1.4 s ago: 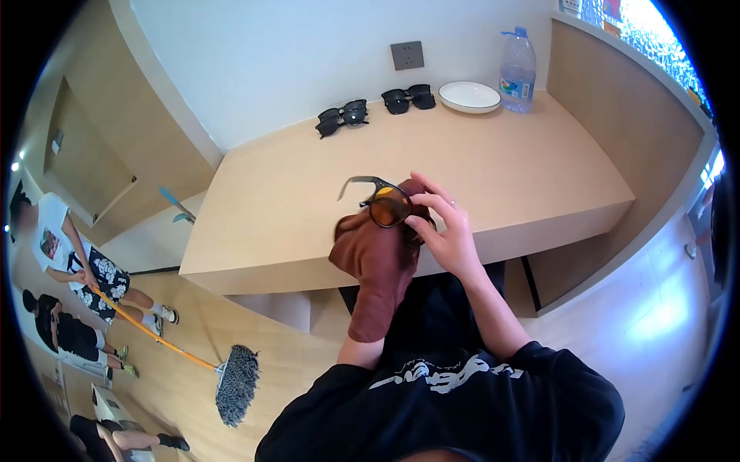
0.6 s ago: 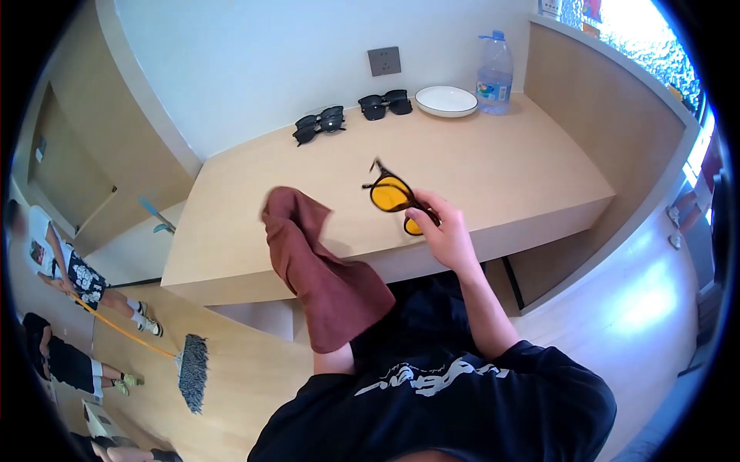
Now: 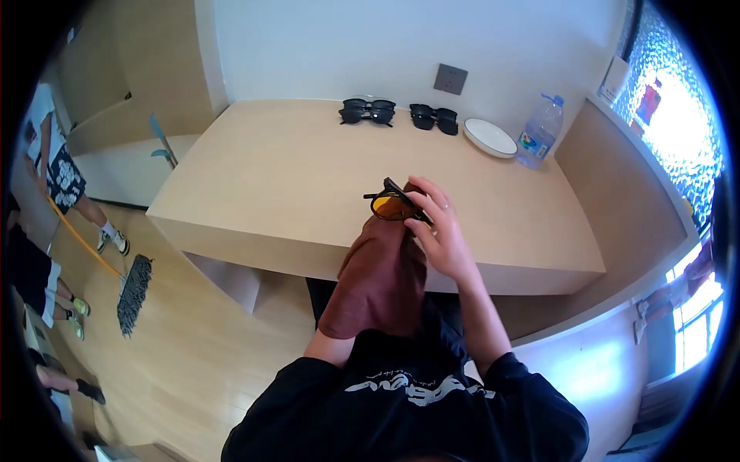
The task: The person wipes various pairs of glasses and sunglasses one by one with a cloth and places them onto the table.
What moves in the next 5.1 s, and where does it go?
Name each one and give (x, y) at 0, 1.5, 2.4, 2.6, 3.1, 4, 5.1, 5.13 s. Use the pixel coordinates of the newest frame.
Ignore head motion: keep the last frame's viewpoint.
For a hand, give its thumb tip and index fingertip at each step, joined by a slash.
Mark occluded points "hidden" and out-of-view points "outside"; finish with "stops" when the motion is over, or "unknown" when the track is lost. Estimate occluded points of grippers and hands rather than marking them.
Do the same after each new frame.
reddish-brown cloth: (377, 275) (362, 221) (368, 231) (381, 233) (404, 243) (391, 246) (393, 286) (391, 285)
yellow-lens glasses: (400, 208) (367, 126) stops
dark sunglasses with gold chain arms: (435, 124) (435, 124) (436, 135) (453, 124) (468, 234) (446, 263) (383, 251) (381, 252)
left hand: (409, 224)/(396, 227) (393, 184)/(392, 168) (390, 230)/(387, 208) (400, 232)/(401, 210) (467, 232)/(466, 220) (430, 238)/(435, 232) (417, 248)/(421, 240) (418, 248)/(422, 240)
right hand: (411, 216)/(411, 186) (383, 130)/(379, 138) (442, 133)/(438, 129) (452, 124)/(450, 117) (469, 240)/(469, 219) (448, 267)/(450, 258) (402, 257)/(400, 239) (402, 258)/(400, 240)

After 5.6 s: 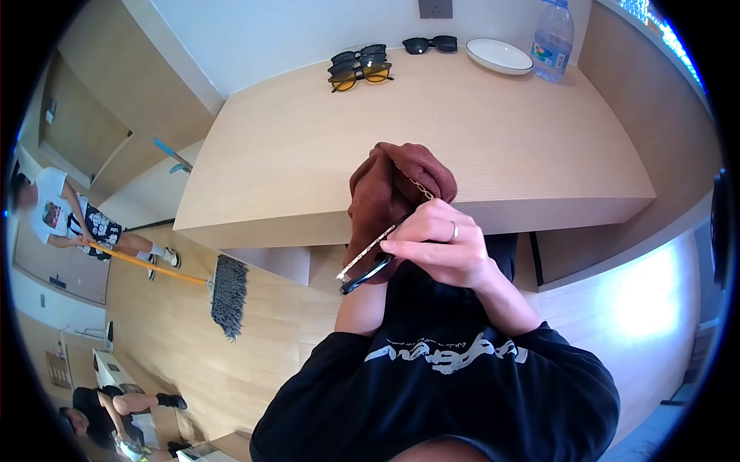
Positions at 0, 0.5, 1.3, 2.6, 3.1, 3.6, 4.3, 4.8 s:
reddish-brown cloth: (391, 194) (401, 237) (389, 216) (392, 214) (385, 216) (397, 213) (350, 210) (397, 197)
dark sunglasses with gold chain arms: (384, 254) (426, 173) (359, 94) stops
thick-framed black sunglasses: (430, 44) (430, 44) (430, 44) (430, 44) (430, 44) (427, 43) (439, 32) (376, 79)
left hand: (413, 169)/(411, 162) (438, 209)/(426, 175) (426, 209)/(409, 180) (402, 210)/(399, 179) (400, 201)/(399, 188) (426, 212)/(429, 206) (377, 169)/(391, 186) (370, 172)/(398, 146)
right hand: (399, 252)/(389, 241) (428, 189)/(434, 154) (361, 91)/(364, 83) (434, 58)/(431, 45) (435, 54)/(431, 38) (434, 57)/(433, 38) (440, 35)/(446, 31) (388, 73)/(389, 66)

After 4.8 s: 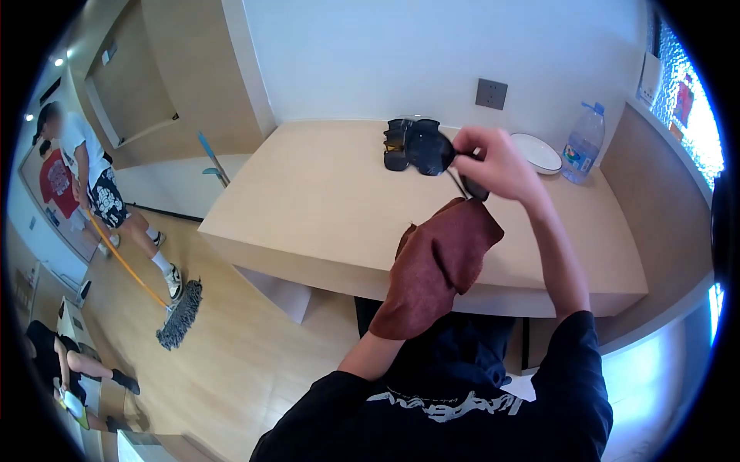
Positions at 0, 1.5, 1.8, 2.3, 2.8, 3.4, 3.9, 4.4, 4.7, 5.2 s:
reddish-brown cloth: (437, 263) (400, 256) (405, 261) (385, 268) (394, 268) (394, 264) (396, 271) (406, 309) (416, 269) (403, 296)
thick-framed black sunglasses: (451, 162) (461, 294) (461, 280) (436, 252) (442, 263) (490, 265) (434, 274) (390, 291) (403, 313) (448, 272)
left hand: (421, 237)/(447, 220) (424, 236)/(426, 214) (422, 220)/(444, 234) (409, 243)/(421, 251) (403, 237)/(429, 243) (387, 221)/(413, 226) (437, 243)/(438, 245) (449, 272)/(445, 277) (446, 254)/(440, 267) (439, 301)/(445, 268)
right hand: (458, 159)/(458, 152) (468, 300)/(471, 285) (467, 285)/(471, 273) (447, 259)/(452, 251) (443, 273)/(456, 262) (493, 273)/(497, 268) (437, 280)/(444, 274) (395, 306)/(405, 286) (409, 323)/(418, 308) (447, 275)/(459, 267)

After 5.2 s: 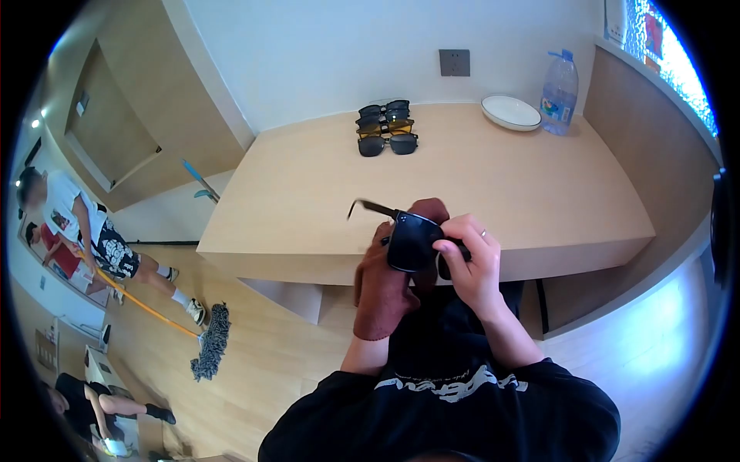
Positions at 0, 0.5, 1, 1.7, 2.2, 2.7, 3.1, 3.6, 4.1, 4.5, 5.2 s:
reddish-brown cloth: (387, 277) (378, 283) (356, 265) (408, 282) (387, 259) (389, 254) (402, 252) (399, 250) (385, 259) (355, 256) (355, 251)
thick-framed black sunglasses: (428, 245) (400, 248) (435, 223) (436, 221) (406, 150) (387, 155) (389, 155) (385, 157) (380, 175) (391, 211) (422, 276)
left hand: (427, 277)/(425, 241) (389, 224)/(415, 217) (359, 219)/(381, 220) (436, 228)/(456, 232) (426, 254)/(417, 256) (428, 269)/(411, 254) (430, 271)/(421, 251) (433, 250)/(419, 213) (381, 202)/(397, 181) (359, 203)/(365, 187) (350, 206)/(364, 221)
right hand: (426, 248)/(437, 237) (406, 267)/(413, 237) (442, 236)/(442, 215) (446, 232)/(445, 197) (409, 153)/(412, 142) (398, 153)/(402, 118) (397, 171)/(406, 132) (398, 173)/(396, 137) (397, 206)/(404, 160) (415, 234)/(418, 189) (424, 286)/(424, 245)

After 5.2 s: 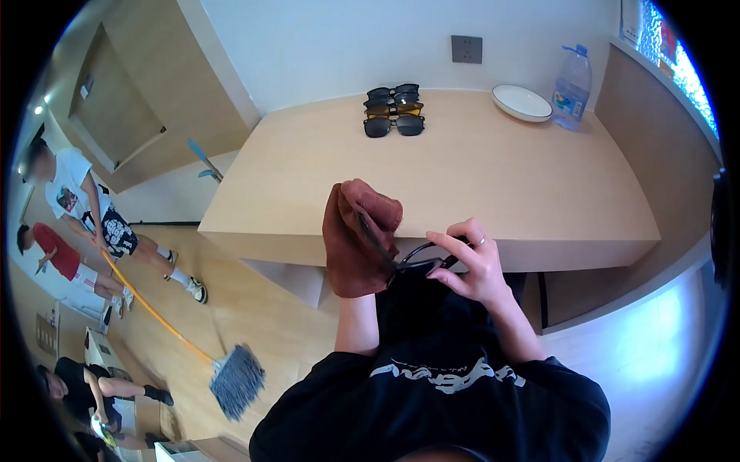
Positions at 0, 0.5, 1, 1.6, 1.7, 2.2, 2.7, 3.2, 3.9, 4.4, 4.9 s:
reddish-brown cloth: (358, 237) (376, 257) (364, 243) (382, 258) (382, 259) (398, 254) (387, 224) (368, 247) (381, 257) (400, 274) (399, 237)
thick-framed black sunglasses: (425, 266) (432, 238) (443, 282) (425, 233) (420, 242) (374, 273) (395, 260) (413, 243) (436, 225) (443, 222) (476, 117)
left hand: (355, 190)/(368, 206) (400, 226)/(415, 227) (364, 205)/(402, 207) (397, 209)/(432, 192) (376, 217)/(425, 190) (392, 232)/(410, 213) (403, 207)/(424, 196) (369, 210)/(399, 188) (371, 208)/(406, 196) (405, 213)/(441, 201) (371, 201)/(409, 201)
right hand: (428, 275)/(429, 234) (441, 243)/(441, 212) (467, 271)/(458, 249) (438, 235)/(440, 218) (435, 242)/(438, 226) (394, 265)/(395, 253) (415, 258)/(400, 237) (428, 247)/(414, 218) (451, 235)/(450, 200) (458, 232)/(451, 193) (479, 129)/(478, 103)

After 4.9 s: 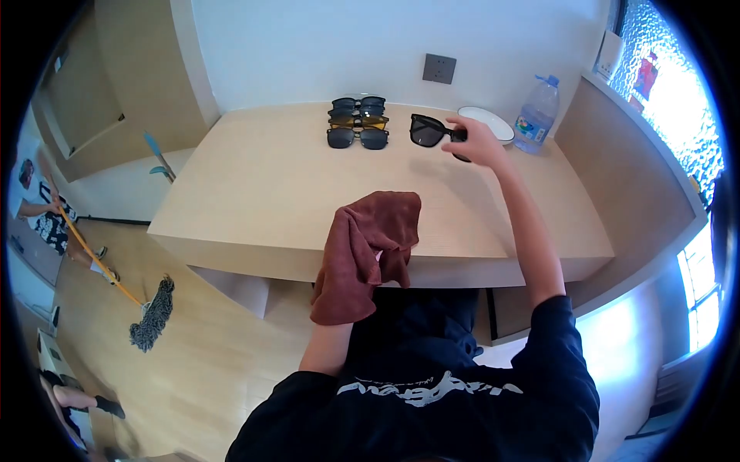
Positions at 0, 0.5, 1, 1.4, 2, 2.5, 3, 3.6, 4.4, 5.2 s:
reddish-brown cloth: (364, 252) (343, 232) (361, 228) (351, 223) (367, 220) (340, 238) (345, 238) (346, 239) (321, 245) (343, 261)
dark sunglasses with gold chain arms: (357, 139) (357, 139) (357, 139) (357, 139) (357, 139) (357, 139) (355, 138) (356, 151) (399, 206) (415, 261)
thick-framed black sunglasses: (444, 136) (428, 126) (417, 110) stops
left hand: (338, 213)/(376, 216) (333, 190)/(355, 192) (408, 214)/(415, 197) (391, 210)/(402, 193) (388, 214)/(390, 205) (382, 207)/(383, 179) (366, 226)/(370, 213) (378, 230)/(378, 196) (363, 233)/(348, 208) (395, 249)/(384, 235)
right hand: (445, 148)/(446, 123) (434, 135)/(441, 114) (427, 121)/(429, 105) (399, 130)/(398, 125) (402, 169)/(395, 166) (367, 154)/(379, 127) (359, 154)/(372, 121) (369, 175)/(375, 139) (413, 243)/(419, 191) (444, 269)/(445, 246)

